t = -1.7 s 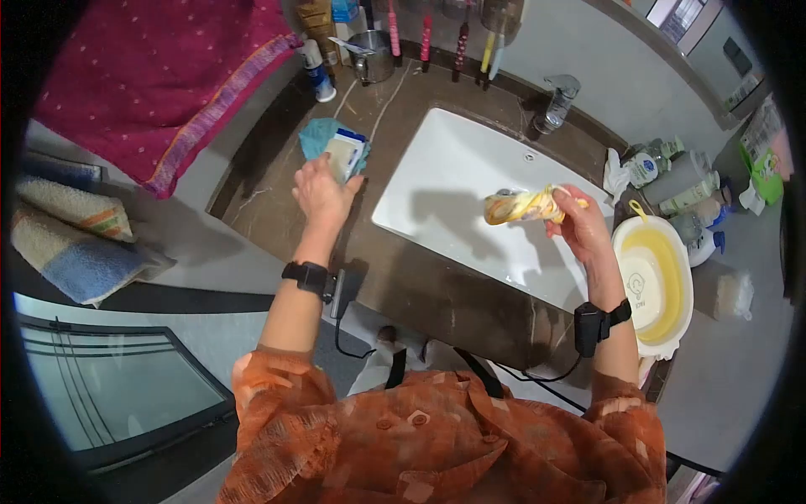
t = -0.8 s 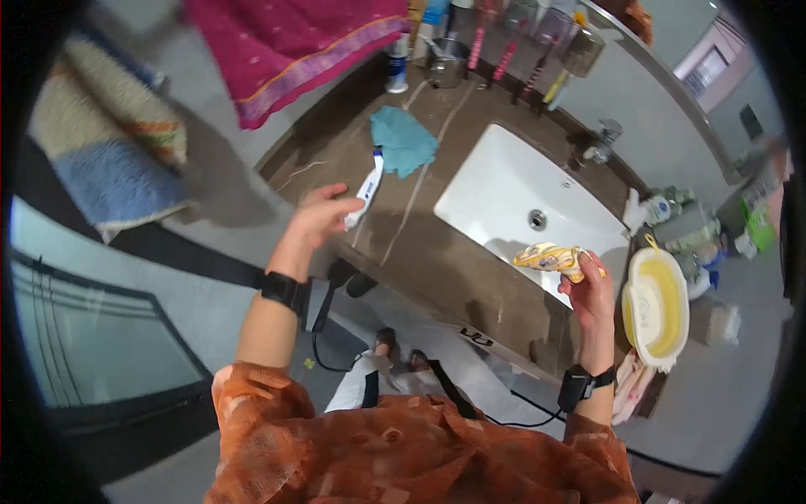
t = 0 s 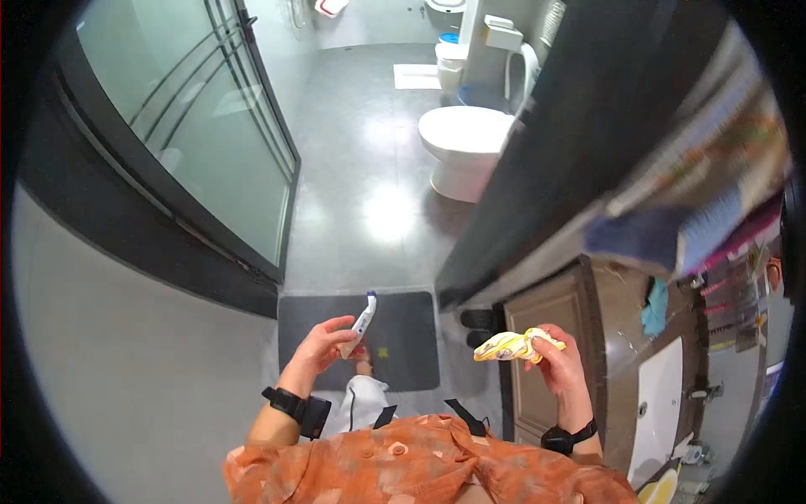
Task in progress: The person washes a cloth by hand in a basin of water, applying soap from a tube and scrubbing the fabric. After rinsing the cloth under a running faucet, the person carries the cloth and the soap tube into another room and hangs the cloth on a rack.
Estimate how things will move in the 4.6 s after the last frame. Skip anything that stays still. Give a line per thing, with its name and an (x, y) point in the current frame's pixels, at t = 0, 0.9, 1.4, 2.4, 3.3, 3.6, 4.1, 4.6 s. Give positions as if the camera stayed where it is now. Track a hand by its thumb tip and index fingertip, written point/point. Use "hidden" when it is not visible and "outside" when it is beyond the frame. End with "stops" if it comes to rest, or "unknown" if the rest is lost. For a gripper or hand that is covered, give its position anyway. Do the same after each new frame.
white and blue soap tube: (360, 324) (278, 130) (305, 59) (334, 1) outside outside outside hidden
yellow patterned cloth: (514, 345) (346, 65) (364, 19) outside outside stops
left hand: (352, 335)/(355, 321) (274, 128)/(273, 135) (302, 57)/(301, 64) outside/(331, 3) outside outside outside outside
right hand: (536, 336)/(533, 333) (351, 57)/(353, 62) (369, 14)/(370, 17) outside outside outside outside outside

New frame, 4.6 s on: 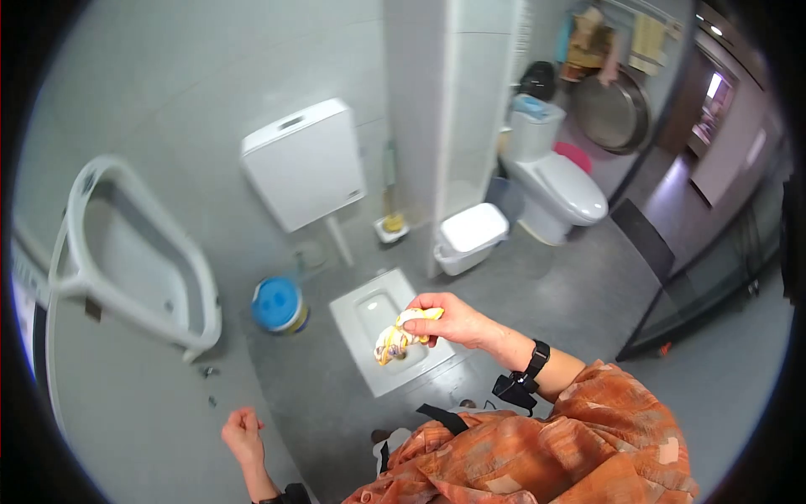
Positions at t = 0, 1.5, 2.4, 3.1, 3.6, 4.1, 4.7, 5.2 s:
yellow patterned cloth: (403, 334) (676, 219) (686, 178) (685, 160) (678, 144) (670, 137) stops
pink towel on green hanger: (611, 59) (611, 59) (617, 55) (629, 64) (632, 56) stops
rabbit print towel: (587, 44) (587, 44) (587, 44) (587, 44) (587, 44) (583, 39) (599, 47) (611, 48)
blue wire hanger: hidden (597, 8) (597, 8) (597, 8) (597, 8) (586, 3) outside outside
left hand: (249, 414)/(252, 414) (610, 163)/(604, 153) (617, 73)/(611, 66) (627, 76)/(623, 79) (598, 42)/(587, 33) (592, 18)/(578, 12) (595, 15)/(589, 15) (610, 14)/(606, 17)
right hand: (406, 325)/(405, 322) (683, 218)/(681, 221) (691, 177)/(690, 179) (689, 158)/(687, 161) (682, 141)/(682, 143) (674, 134)/(673, 137) (669, 131)/(669, 134) (668, 132)/(667, 135)

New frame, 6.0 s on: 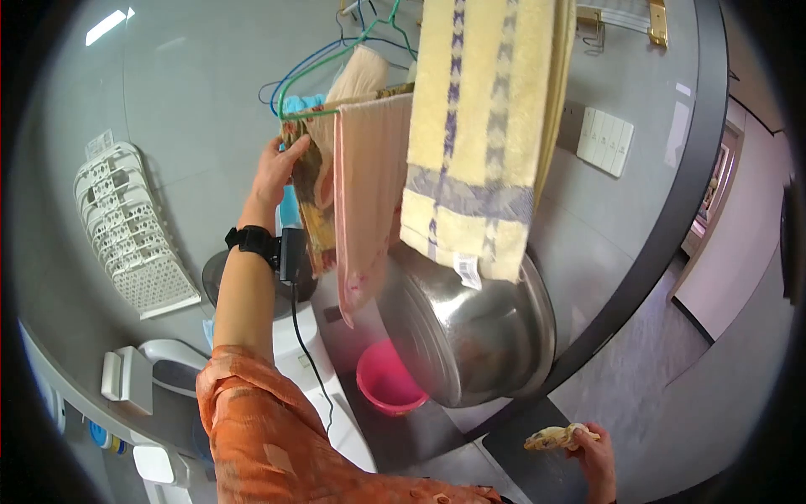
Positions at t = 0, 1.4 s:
yellow patterned cloth: (558, 437) (598, 462)
rabbit print towel: (314, 189) (493, 172)
left hand: (305, 137)/(296, 135) (573, 463)/(576, 458)
right hand: (579, 430)/(573, 432) (615, 467)/(609, 458)

